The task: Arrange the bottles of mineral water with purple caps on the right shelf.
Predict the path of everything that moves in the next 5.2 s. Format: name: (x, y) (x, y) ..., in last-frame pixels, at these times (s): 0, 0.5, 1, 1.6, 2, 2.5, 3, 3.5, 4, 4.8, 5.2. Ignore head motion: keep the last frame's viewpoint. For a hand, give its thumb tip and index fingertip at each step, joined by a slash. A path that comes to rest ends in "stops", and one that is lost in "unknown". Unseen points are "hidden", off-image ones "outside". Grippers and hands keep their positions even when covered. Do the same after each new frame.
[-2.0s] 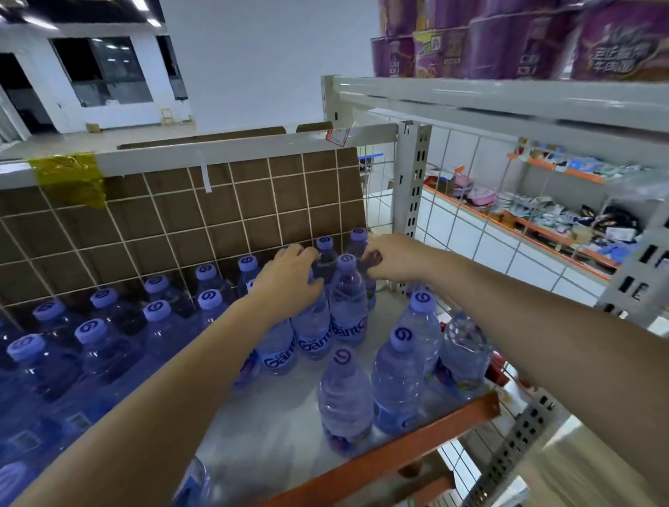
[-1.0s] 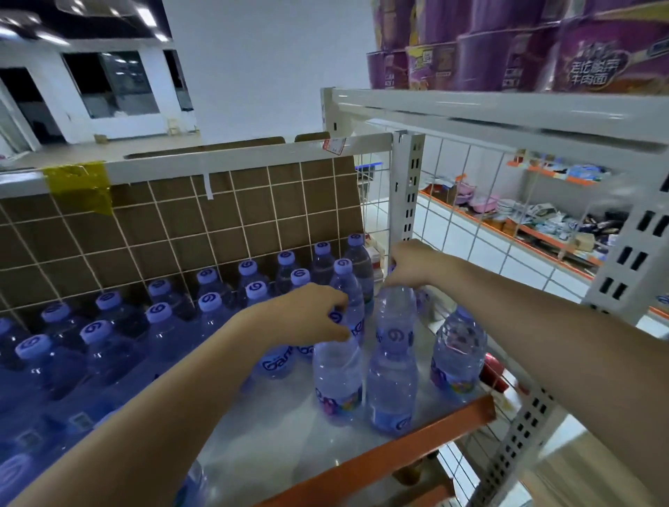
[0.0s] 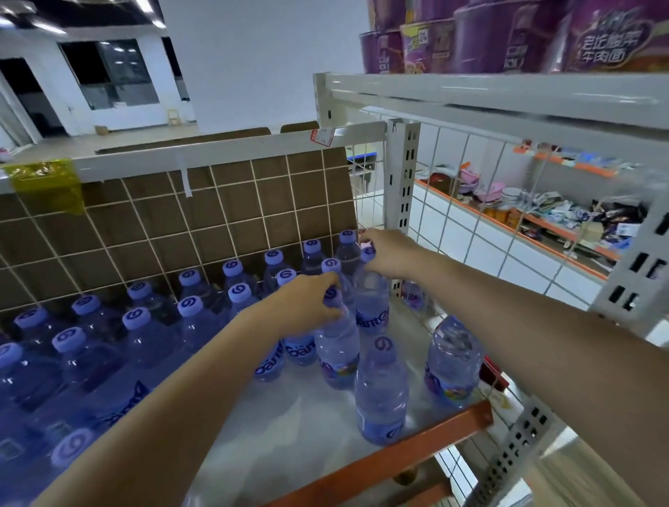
purple-capped water bottle: (370, 291) (364, 274) stops
purple-capped water bottle: (380, 392) (378, 397) (383, 337) (386, 322) (380, 323) stops
purple-capped water bottle: (454, 361) (454, 361) (454, 361) (454, 361) (454, 361) (398, 388) (293, 395) (297, 365) (295, 363) (264, 365) (264, 365)
purple-capped water bottle: (145, 501) (145, 501) (145, 501) (145, 501) (145, 501) (145, 501) (155, 473) (241, 384) (252, 379) (212, 384) (212, 384)
left hand: (344, 306)/(336, 289) (335, 313)/(326, 274) (344, 299)/(332, 274) (353, 298)/(341, 271) (330, 325)/(309, 319) (163, 443)/(128, 424) (164, 419)/(157, 403) (241, 335)/(239, 327) (252, 328)/(251, 321) (31, 420)/(18, 423) outside
right hand: (365, 266)/(362, 246) (358, 369)/(387, 345) (366, 295)/(388, 294) (367, 286)/(381, 281) (417, 323)/(437, 304) (386, 362)/(393, 353) (292, 348)/(298, 350) (298, 323)/(307, 315) (292, 319)/(296, 312) (69, 421)/(94, 400) outside

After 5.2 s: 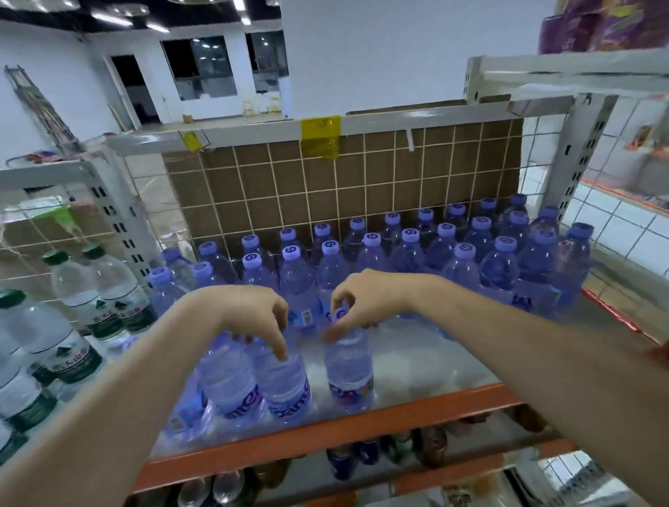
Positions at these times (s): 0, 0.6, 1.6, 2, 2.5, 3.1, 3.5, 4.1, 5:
purple-capped water bottle: (349, 363) (397, 320) (416, 292) (375, 294) stops
purple-capped water bottle: (282, 376) (344, 341) (379, 303) (373, 310) stops
purple-capped water bottle: (230, 382) (230, 382) (230, 382) (230, 382) (232, 375) (292, 344) (334, 315) (334, 313) (329, 315)
purple-capped water bottle: (186, 408) (186, 408) (186, 408) (186, 408) (178, 391) (248, 354) (294, 324) (295, 320) (290, 320)
left hand: (288, 356)/(285, 334) (347, 300)/(331, 296) (379, 272)/(371, 265) (281, 271)/(267, 271) (166, 371)/(154, 346) (252, 316)/(227, 309) (302, 291)/(282, 286) (308, 290)/(288, 282) (274, 257)/(262, 260)
right hand: (321, 336)/(341, 322) (390, 285)/(401, 276) (400, 263)/(409, 256) (305, 256)/(313, 257) (184, 354)/(208, 330) (274, 307)/(285, 295) (321, 282)/(329, 273) (324, 283)/(330, 273) (302, 249)/(307, 247)

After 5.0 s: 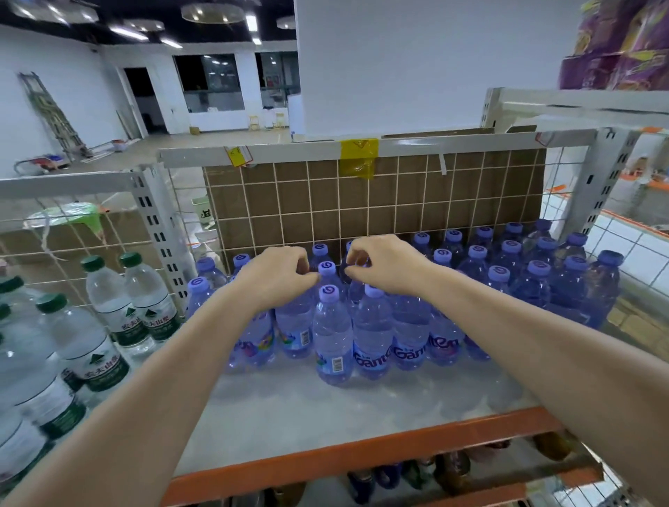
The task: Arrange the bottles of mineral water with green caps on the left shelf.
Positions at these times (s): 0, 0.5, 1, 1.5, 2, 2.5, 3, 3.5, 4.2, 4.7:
green-capped water bottle: hidden hidden (96, 347) (96, 347) (96, 347) (92, 327) (75, 319) (50, 305) (51, 298) (28, 291)
green-capped water bottle: hidden hidden hidden hidden outside (19, 303) (16, 305) (20, 303) (19, 298) (2, 297)
left hand: (319, 272)/(306, 274) (238, 292)/(227, 305) (31, 341)/(21, 354) outside outside (15, 297)/(28, 286) (18, 295)/(20, 288) (23, 281)/(22, 281) (25, 277)/(26, 273) outside
right hand: (347, 265)/(350, 264) (272, 286)/(274, 283) (110, 338)/(120, 330) (18, 336)/(34, 324) (15, 314)/(47, 294) (38, 315)/(57, 300) (37, 301)/(42, 291) (38, 284)/(34, 278) (50, 278)/(56, 267) outside/(10, 259)

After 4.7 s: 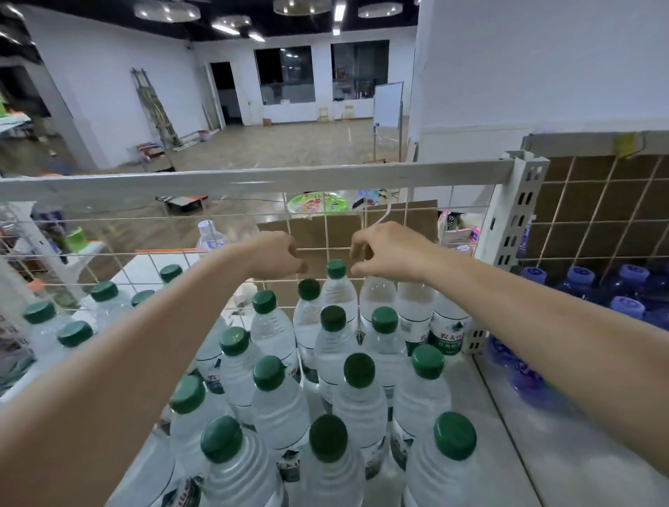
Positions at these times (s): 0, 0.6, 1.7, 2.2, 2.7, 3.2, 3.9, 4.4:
green-capped water bottle: (308, 324) (307, 330) (297, 313) (300, 299) stops
green-capped water bottle: (272, 329) (257, 333) (253, 309) stops
green-capped water bottle: hidden (208, 343) (208, 343) (208, 343) (208, 343) (206, 344) (228, 312) (234, 295)
green-capped water bottle: hidden hidden hidden (172, 299) (172, 299) (178, 296) (191, 305) (199, 300)
left hand: (311, 265)/(296, 259) (277, 313)/(272, 303) (263, 287)/(265, 276) (197, 262)/(191, 258) (164, 283)/(160, 259) (178, 285)/(181, 269) (187, 280)/(192, 272) (198, 258)/(198, 249)
right hand: (353, 266)/(352, 256) (301, 308)/(308, 291) (296, 282)/(299, 272) (238, 277)/(244, 266) (176, 304)/(192, 277) (181, 316)/(195, 296) (213, 285)/(220, 274) (218, 260)/(229, 250)

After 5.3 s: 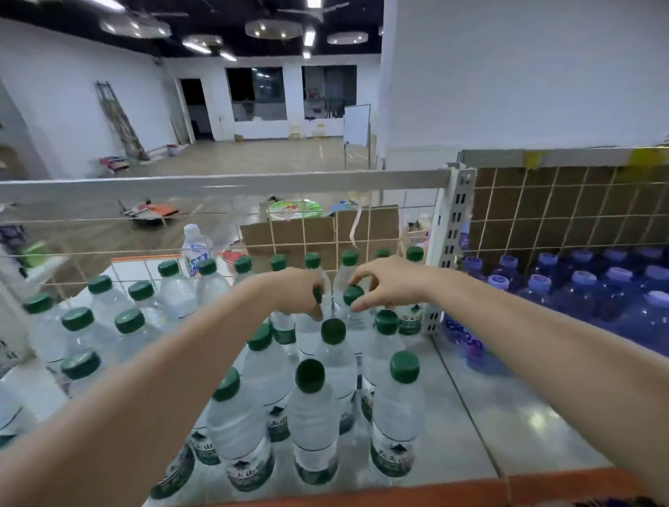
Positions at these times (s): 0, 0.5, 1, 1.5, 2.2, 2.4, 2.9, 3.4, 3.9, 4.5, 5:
green-capped water bottle: (356, 329) (397, 310) (421, 307) (425, 306) (412, 300) stops
green-capped water bottle: (311, 332) (351, 316) (380, 301) (389, 311) (382, 309) (379, 308) (373, 307) stops
green-capped water bottle: (383, 355) (383, 355) (383, 355) (383, 355) (383, 355) (380, 358) (354, 328) (350, 317) (351, 318) (331, 324) (331, 324)
green-capped water bottle: (337, 371) (337, 371) (337, 371) (337, 371) (337, 371) (337, 378) (312, 339) (316, 322) (318, 322) (317, 333) (317, 333)
green-capped water bottle: (268, 382) (268, 382) (268, 382) (268, 382) (268, 382) (268, 382) (268, 382) (268, 382) (268, 382) (268, 382) (270, 355)
left hand: (323, 317)/(321, 296) (361, 297)/(353, 290) (393, 283)/(380, 276) (405, 285)/(387, 276) (360, 330)/(322, 327) (344, 351)/(330, 343) (316, 307)/(310, 302) (320, 288)/(312, 282) (321, 292)/(308, 280) (248, 312)/(238, 303) (242, 325)/(228, 314)
right hand: (347, 308)/(347, 284) (384, 295)/(393, 285) (412, 279)/(419, 270) (415, 281)/(416, 269) (366, 331)/(382, 323) (371, 335)/(384, 320) (348, 290)/(355, 285) (342, 283)/(352, 279) (342, 282)/(354, 267) (239, 329)/(258, 312) (249, 338)/(271, 326)

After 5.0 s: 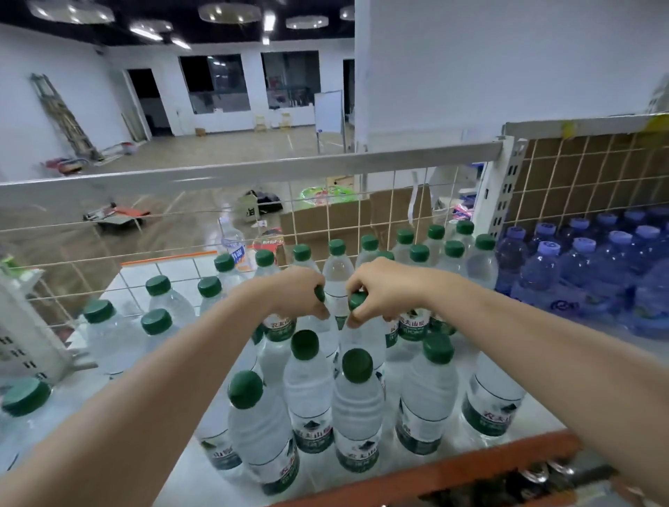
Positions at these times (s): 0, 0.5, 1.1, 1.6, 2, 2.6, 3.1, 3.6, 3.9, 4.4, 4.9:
green-capped water bottle: (362, 337) (351, 308) (348, 308) (347, 315) stops
green-capped water bottle: (241, 339) (241, 339) (241, 339) (241, 339) (241, 339) (238, 344) (267, 325) (267, 321) (267, 320) (263, 330) (263, 330)
green-capped water bottle: (213, 298) (213, 298) (213, 298) (213, 298) (213, 298) (219, 326) (232, 328) (230, 329) (229, 329) (225, 325) (225, 325)
left hand: (331, 310)/(316, 301) (324, 285)/(306, 279) (323, 287)/(311, 277) (277, 268)/(255, 269) (205, 274)/(192, 269) (222, 296)/(219, 282) (240, 294)/(229, 281) (235, 292)/(225, 282) (236, 296)/(228, 281) (149, 272)/(142, 264) (140, 279)/(139, 264)
right hand: (347, 321)/(368, 307) (338, 278)/(348, 271) (336, 278)/(342, 268) (299, 274)/(303, 261) (238, 299)/(250, 289) (229, 319)/(242, 304) (253, 293)/(268, 276) (256, 289)/(267, 277) (255, 290)/(268, 277) (173, 289)/(183, 276) (161, 287)/(167, 281)

